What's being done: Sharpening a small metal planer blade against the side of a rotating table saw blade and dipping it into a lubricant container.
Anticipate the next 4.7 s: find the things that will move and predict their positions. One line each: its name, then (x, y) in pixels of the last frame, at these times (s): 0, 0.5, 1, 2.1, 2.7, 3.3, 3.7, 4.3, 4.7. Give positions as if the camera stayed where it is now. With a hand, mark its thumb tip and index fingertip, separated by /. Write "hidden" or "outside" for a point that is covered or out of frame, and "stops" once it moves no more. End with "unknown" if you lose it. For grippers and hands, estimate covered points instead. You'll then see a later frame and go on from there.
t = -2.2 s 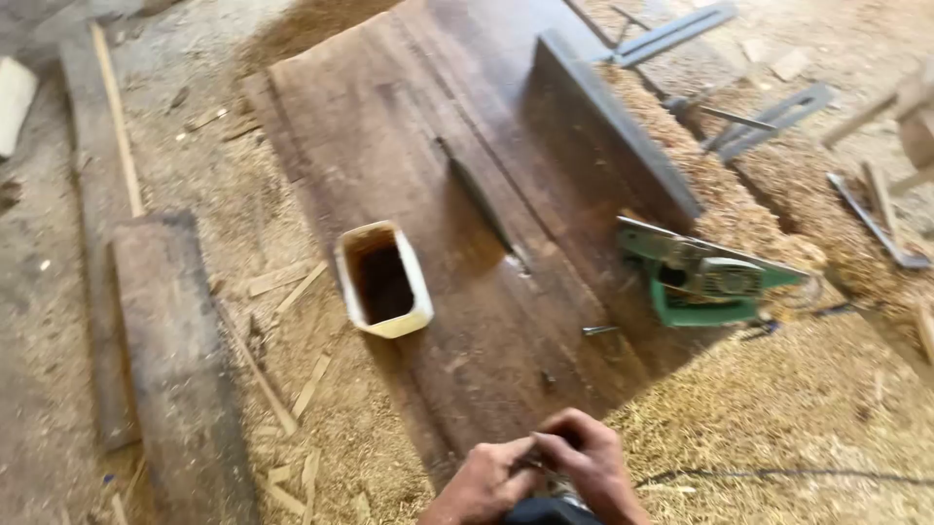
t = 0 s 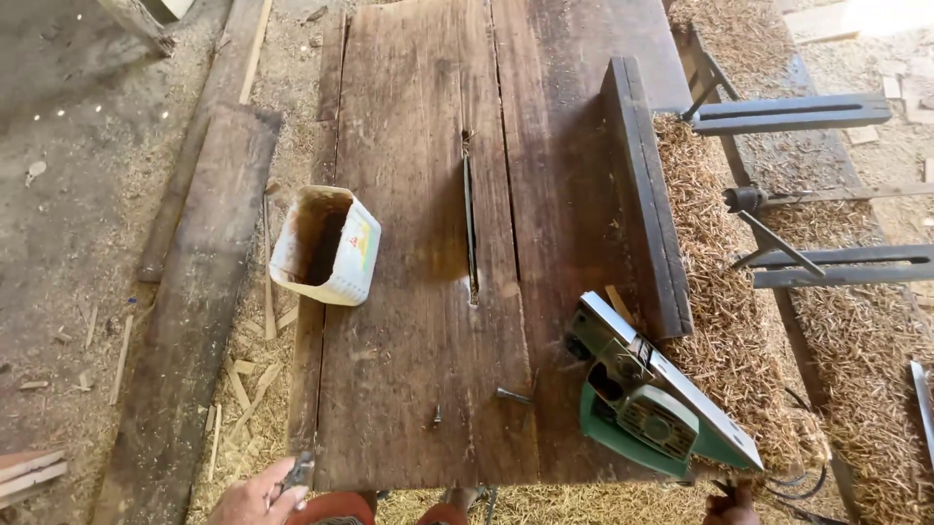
small slotted metal planer blade: (296, 472) (297, 478) (349, 447) (476, 383) (515, 262) (511, 252) stops
left hand: (298, 492)/(300, 460) (303, 492)/(299, 462) (352, 449)/(357, 441) (425, 369)/(432, 368) (450, 288)/(449, 275) (458, 293)/(456, 278) stops

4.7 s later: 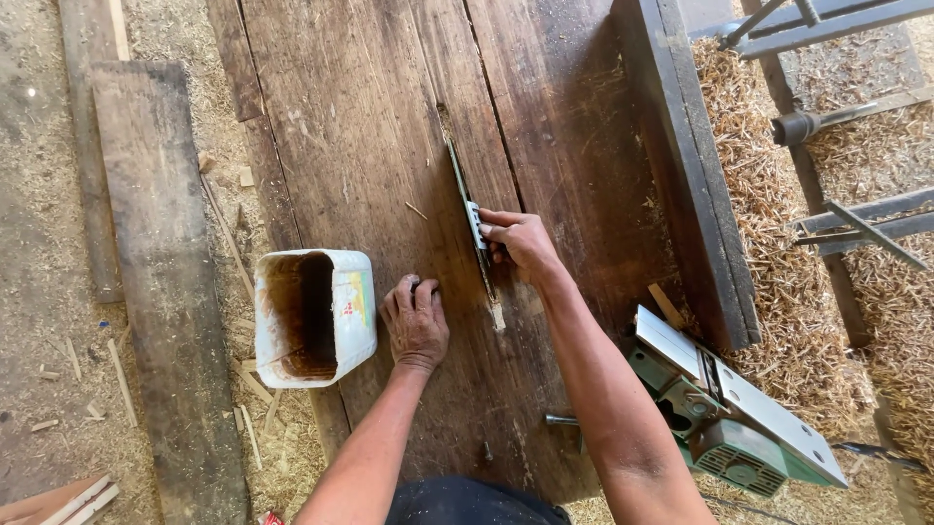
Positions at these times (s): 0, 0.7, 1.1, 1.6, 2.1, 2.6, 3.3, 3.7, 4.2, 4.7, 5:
small slotted metal planer blade: (476, 225) (527, 244) (505, 371) (449, 440) (501, 389) (501, 268) (492, 265) (493, 263) (491, 258) (489, 250) (484, 241)
left hand: (436, 297)/(431, 283) (428, 307)/(423, 292) (433, 358)/(439, 309) (402, 477)/(411, 451) (467, 429)/(456, 406) (450, 365)/(434, 351) (456, 362)/(438, 345) stops
right hand: (481, 230)/(478, 211) (530, 253)/(511, 229) (522, 393)/(484, 363) (485, 466)/(468, 431) (518, 386)/(521, 365) (507, 262)/(507, 247) (493, 261)/(490, 248) (496, 257)/(493, 245) (494, 251)/(492, 242) (492, 246)/(490, 237) (487, 236)/(484, 223)

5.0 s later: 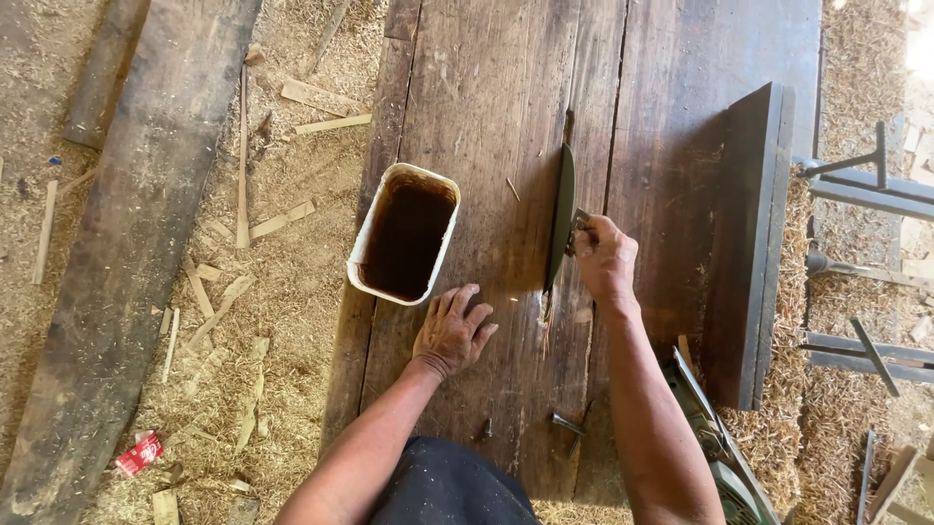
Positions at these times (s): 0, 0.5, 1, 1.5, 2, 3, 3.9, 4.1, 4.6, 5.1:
small slotted metal planer blade: (576, 232) (702, 271) (646, 279) (601, 262) (574, 266) (580, 254) (747, 429) (747, 414) (703, 361) (610, 269)
right hand: (582, 229)/(584, 217) (717, 278)/(714, 256) (656, 289)/(658, 261) (612, 259)/(617, 242) (583, 255)/(585, 242) (587, 242)/(584, 232) (799, 447)/(817, 422) (782, 425)/(819, 396) (727, 368)/(753, 342) (623, 266)/(626, 252)

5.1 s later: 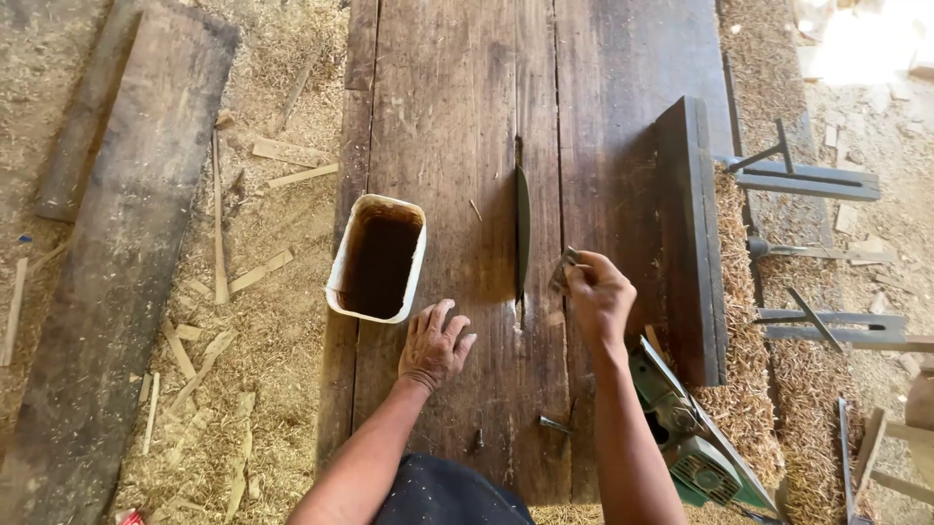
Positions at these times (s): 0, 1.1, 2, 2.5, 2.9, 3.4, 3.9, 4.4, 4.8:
small slotted metal planer blade: (563, 270) (534, 271) (568, 255) (538, 274) (533, 275) (537, 260) (538, 251) (539, 241) (593, 218)
right hand: (574, 265)/(575, 253) (539, 262)/(537, 253) (579, 248)/(579, 239) (543, 266)/(545, 255) (538, 265)/(537, 256) (542, 251)/(542, 243) (546, 243)/(544, 236) (549, 232)/(547, 224) (604, 218)/(603, 209)

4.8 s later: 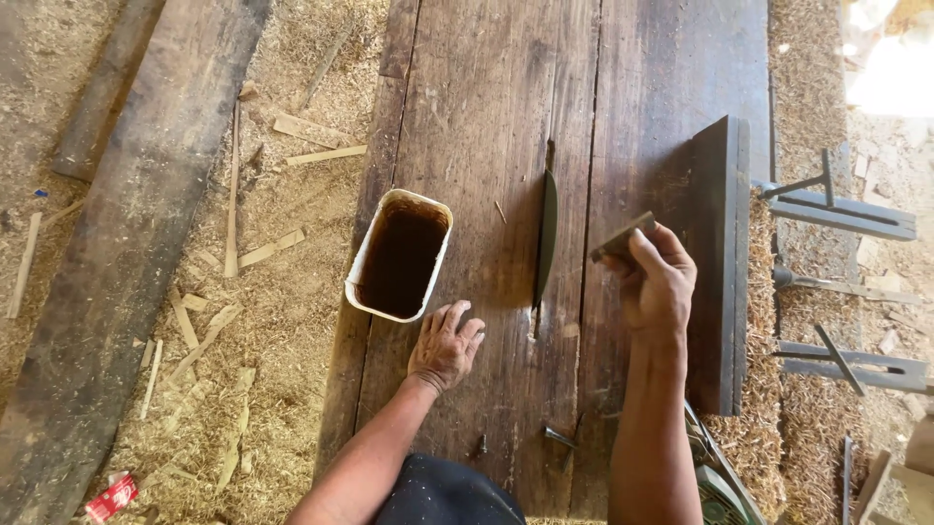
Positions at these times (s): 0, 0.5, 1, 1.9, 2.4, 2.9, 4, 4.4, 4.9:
small slotted metal planer blade: (622, 238) (572, 273) (549, 284) (559, 256) (562, 246) (564, 240) hidden hidden (605, 276)
right hand: (633, 239)/(633, 229) (579, 265)/(577, 254) (557, 276)/(558, 267) (564, 251)/(564, 242) (568, 239)/(563, 231) (571, 230)/(568, 220) (415, 265)/(415, 269) (405, 273)/(400, 266) (606, 265)/(607, 250)

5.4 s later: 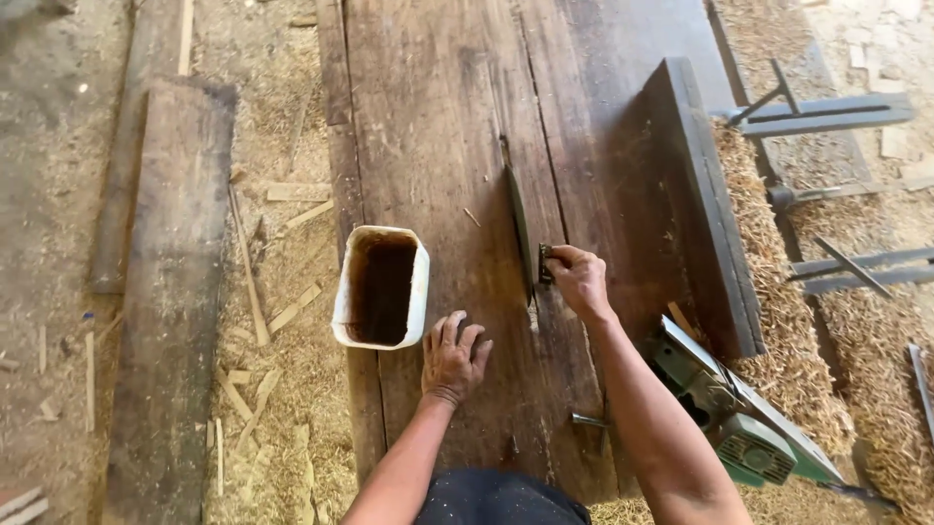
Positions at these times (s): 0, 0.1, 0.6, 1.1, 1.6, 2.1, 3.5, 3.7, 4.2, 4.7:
small slotted metal planer blade: (546, 264) (542, 266) (533, 267) (533, 259) (531, 241) (573, 233) (534, 268) (533, 262) (533, 252) (536, 230)
right hand: (548, 259)/(549, 247) (546, 260)/(547, 249) (538, 258)/(539, 250) (537, 252)/(536, 243) (536, 233)/(536, 225) (589, 233)/(588, 224) (536, 263)/(534, 253) (536, 259)/(532, 251) (535, 248)/(532, 241) (542, 226)/(537, 220)

